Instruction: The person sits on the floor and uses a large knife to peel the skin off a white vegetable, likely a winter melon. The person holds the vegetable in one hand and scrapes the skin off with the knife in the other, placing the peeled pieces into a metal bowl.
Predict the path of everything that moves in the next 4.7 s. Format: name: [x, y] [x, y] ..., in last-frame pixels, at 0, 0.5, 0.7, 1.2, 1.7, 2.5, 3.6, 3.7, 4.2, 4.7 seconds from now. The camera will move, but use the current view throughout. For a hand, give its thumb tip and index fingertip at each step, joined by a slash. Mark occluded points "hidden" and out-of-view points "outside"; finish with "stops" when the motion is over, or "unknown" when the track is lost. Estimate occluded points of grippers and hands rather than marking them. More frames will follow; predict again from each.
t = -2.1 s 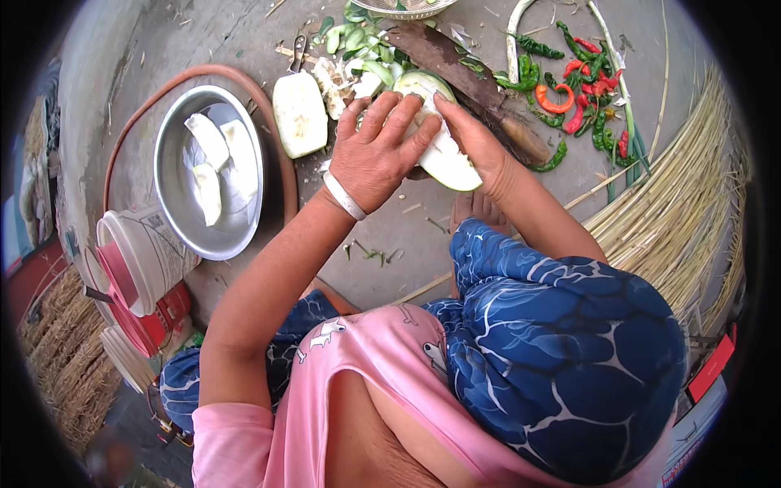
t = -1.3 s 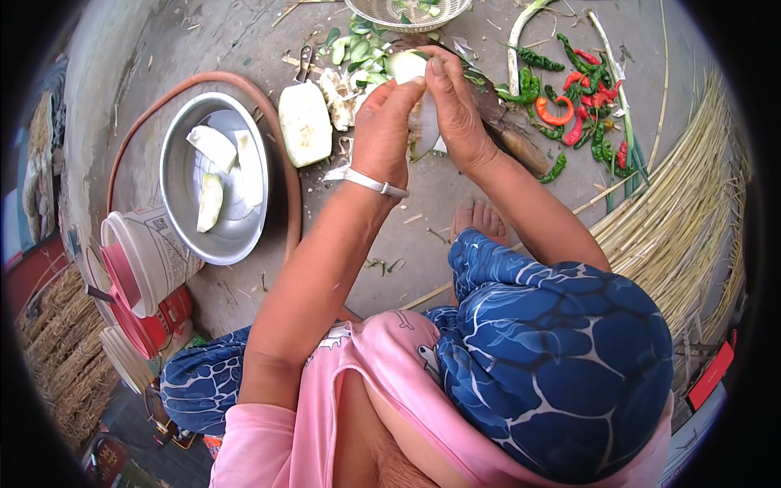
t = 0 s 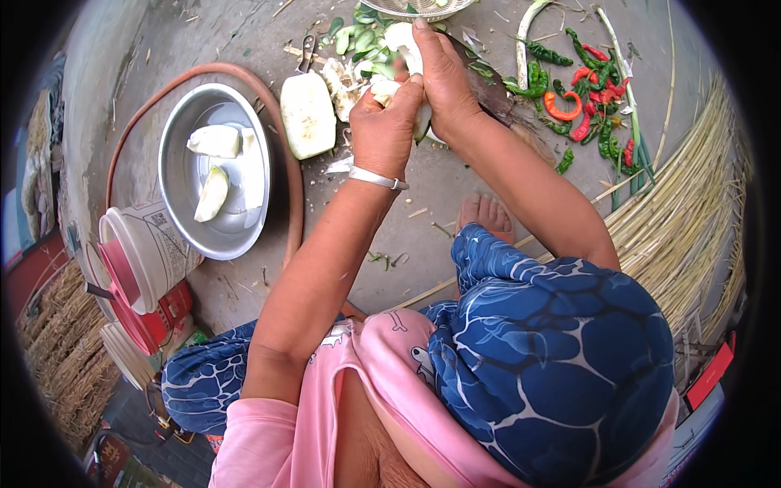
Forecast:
green-skinned winter melon piece: [409, 63] [434, 49] [448, 40] [429, 61] [418, 121] [425, 113] [348, 100] [357, 98] [357, 102] [350, 102]
large rusty cleaver: [486, 88] [486, 88] [486, 88] [486, 88] [486, 88] [486, 88] [448, 72] [455, 72] [480, 76] [358, 62]
chunk of white melon pulp: [384, 89] [389, 106] [373, 100] hidden hidden hidden hidden hidden hidden hidden
left hand: [416, 77]/[411, 72] [439, 119]/[428, 117] [418, 112]/[408, 105] [448, 124]/[449, 105] [404, 90]/[378, 61] [349, 93]/[355, 68] [293, 57]/[376, 53] [308, 55]/[383, 61] [310, 58]/[366, 75] [292, 67]/[351, 60]
right hand: [418, 22]/[402, 38] [451, 0]/[417, 15] outside [451, 23]/[404, 37] [423, 53]/[372, 72] [438, 41]/[383, 68] [475, 130]/[492, 86] [491, 138]/[500, 101] [519, 124]/[510, 94] [460, 129]/[438, 91]

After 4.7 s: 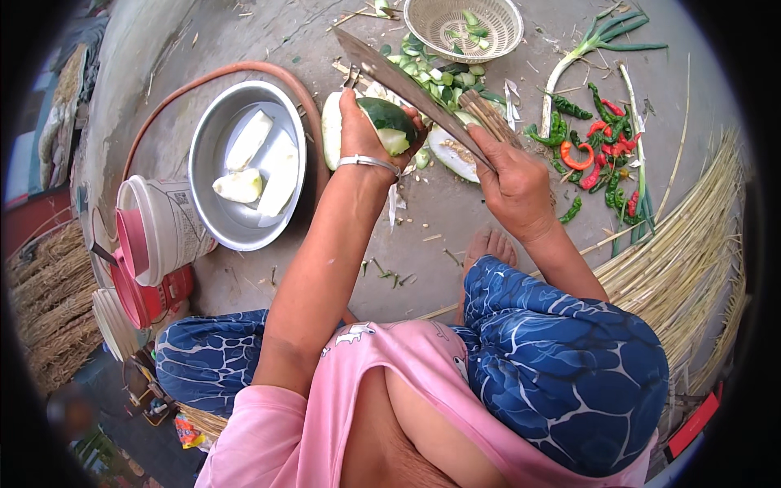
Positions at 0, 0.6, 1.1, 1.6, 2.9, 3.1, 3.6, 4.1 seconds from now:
green-skinned winter melon piece: [389, 126] [386, 113] [383, 113] [384, 113] [402, 139] [383, 112] [378, 99] [380, 105]
large rusty cleaver: [409, 91] [341, 210] [351, 200] [340, 206] [412, 103] [337, 213] [354, 168] [342, 197]
left hand: [343, 83]/[396, 88] [349, 87]/[407, 95] [348, 101]/[392, 101] [390, 90]/[405, 85] [354, 73]/[401, 76] [338, 87]/[382, 85] stops
right hand: [484, 165]/[470, 128] [451, 195]/[410, 171] [457, 174]/[420, 147] [454, 186]/[420, 161] [483, 155]/[467, 119] [454, 185]/[423, 160] [465, 166]/[438, 142] [451, 173]/[425, 146]

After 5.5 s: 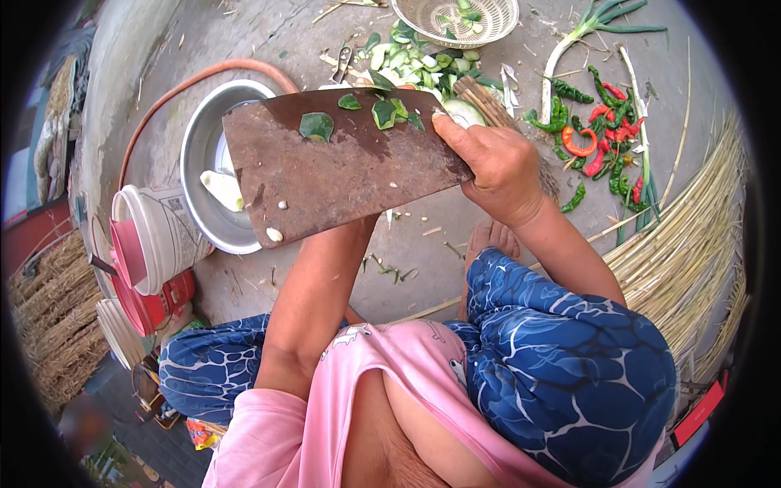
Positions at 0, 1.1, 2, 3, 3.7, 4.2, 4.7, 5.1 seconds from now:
green-skinned winter melon piece: [381, 83] [409, 167] hidden [387, 101] [384, 105] [383, 105] [382, 104] [378, 99]
large rusty cleaver: [339, 161] [370, 106] [327, 178] [320, 240] [332, 219] [382, 98] [326, 214] [337, 191]
left hand: [372, 97]/[401, 91] [394, 96]/[429, 109] [406, 113]/[432, 99] [360, 71]/[409, 81] [349, 83]/[413, 92] [346, 88]/[399, 93] [342, 88]/[400, 89] [340, 87]/[385, 86]
right hand: [462, 149]/[438, 117] [471, 140]/[452, 106] [471, 163]/[442, 129] [457, 197]/[432, 166] [450, 189]/[425, 165] [489, 144]/[467, 112] [450, 189]/[427, 164] [462, 164]/[439, 138]

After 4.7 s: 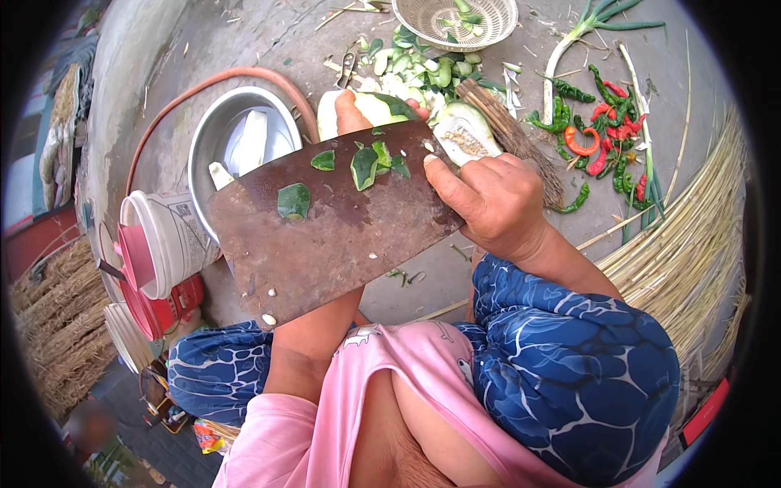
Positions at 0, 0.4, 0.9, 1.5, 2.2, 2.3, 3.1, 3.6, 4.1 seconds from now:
green-skinned winter melon piece: [384, 110] [380, 105] [387, 104] [392, 96] [384, 102] [386, 100] [392, 97] [414, 147] [395, 95]
large rusty cleaver: [332, 220] [343, 197] [335, 207] [330, 207] [338, 216] [344, 202] [333, 197] [386, 94] [330, 193]
left hand: [345, 95]/[402, 95] [342, 94]/[387, 92] [347, 89]/[403, 95] [357, 84]/[405, 88] [350, 88]/[397, 93] [350, 92]/[393, 93] [364, 89]/[412, 98] [372, 87]/[419, 93] [365, 89]/[416, 96]
right hand: [453, 192]/[430, 168] [465, 168]/[441, 142] [460, 182]/[435, 162] [469, 178]/[447, 152] [463, 181]/[441, 154] [465, 176]/[444, 149] [472, 185]/[442, 144] [475, 149]/[463, 122] [463, 170]/[440, 148]

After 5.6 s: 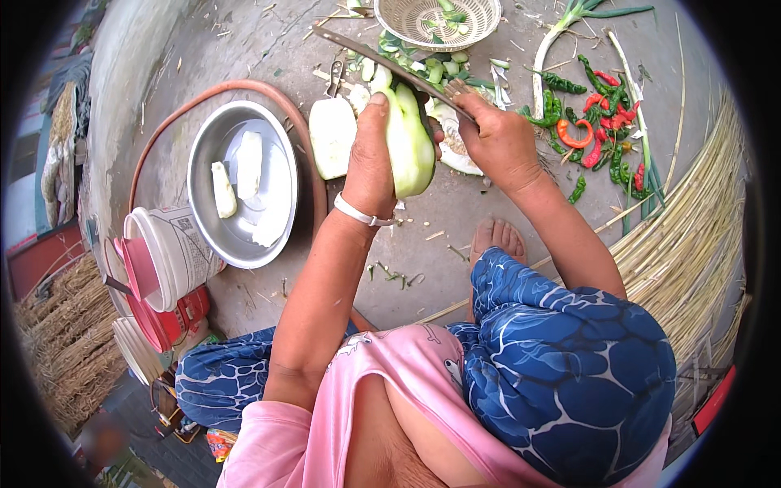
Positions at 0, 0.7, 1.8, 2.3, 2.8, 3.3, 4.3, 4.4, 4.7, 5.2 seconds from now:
green-skinned winter melon piece: [409, 137] [365, 118] [354, 103] [338, 102] [346, 114] [338, 95] [355, 104] [355, 104] [360, 107] [354, 101]
large rusty cleaver: [393, 70] [321, 243] [323, 212] [344, 171] [320, 214] [348, 147] [349, 149] [353, 131] [323, 217] [329, 194]
left hand: [371, 92]/[416, 101] [327, 95]/[367, 85] [342, 101]/[340, 94] [298, 105]/[330, 80] [310, 106]/[338, 89] [307, 102]/[338, 90] [320, 99]/[361, 87] [321, 98]/[362, 86] [320, 89]/[359, 78] [310, 110]/[352, 96]
right hand: [467, 128]/[455, 106] [438, 203]/[414, 183] [442, 168]/[419, 146] [452, 147]/[433, 125] [434, 175]/[413, 155] [455, 148]/[436, 124] [459, 150]/[437, 126] [463, 145]/[442, 120] [440, 176]/[418, 159] [444, 160]/[420, 140]

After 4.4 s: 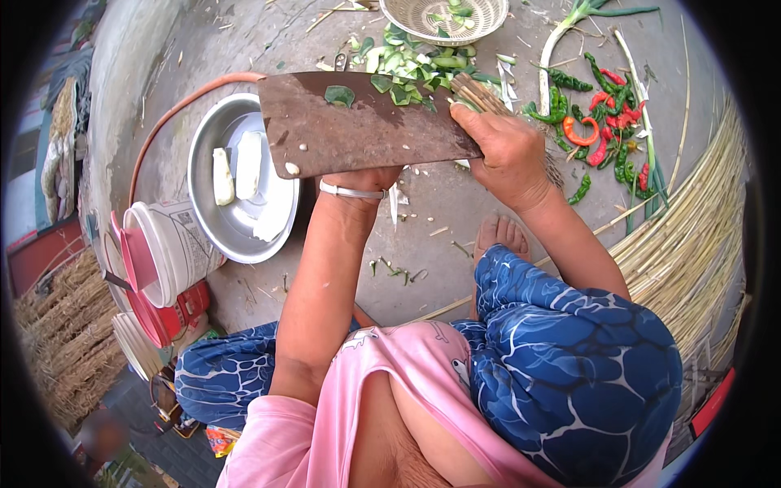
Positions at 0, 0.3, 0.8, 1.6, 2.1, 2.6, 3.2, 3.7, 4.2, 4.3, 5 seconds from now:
green-skinned winter melon piece: [364, 95] [369, 98] [362, 92] [371, 85] [368, 87] [382, 93] [379, 92] [377, 93] [375, 95] [371, 93] [391, 158]
large rusty cleaver: [361, 122] [330, 208] [335, 185] [337, 176] [336, 174] [332, 197] [337, 192] [360, 139] [333, 189] [332, 189] [367, 113]
left hand: [329, 88]/[371, 77] [328, 79]/[368, 69] [318, 100]/[361, 87] [324, 91]/[363, 79] [330, 99]/[357, 88] [338, 91]/[372, 77] [321, 110]/[358, 91] [336, 107]/[370, 88] [338, 100]/[369, 91] [334, 101]/[362, 91] [338, 93]/[380, 77]
right hand: [472, 140]/[451, 114] [449, 170]/[427, 152] [452, 154]/[429, 133] [462, 155]/[440, 132] [454, 143]/[430, 124] [458, 165]/[436, 146] [464, 163]/[440, 142] [471, 128]/[454, 111] [456, 160]/[434, 143] [456, 158]/[434, 142] [479, 129]/[461, 109]

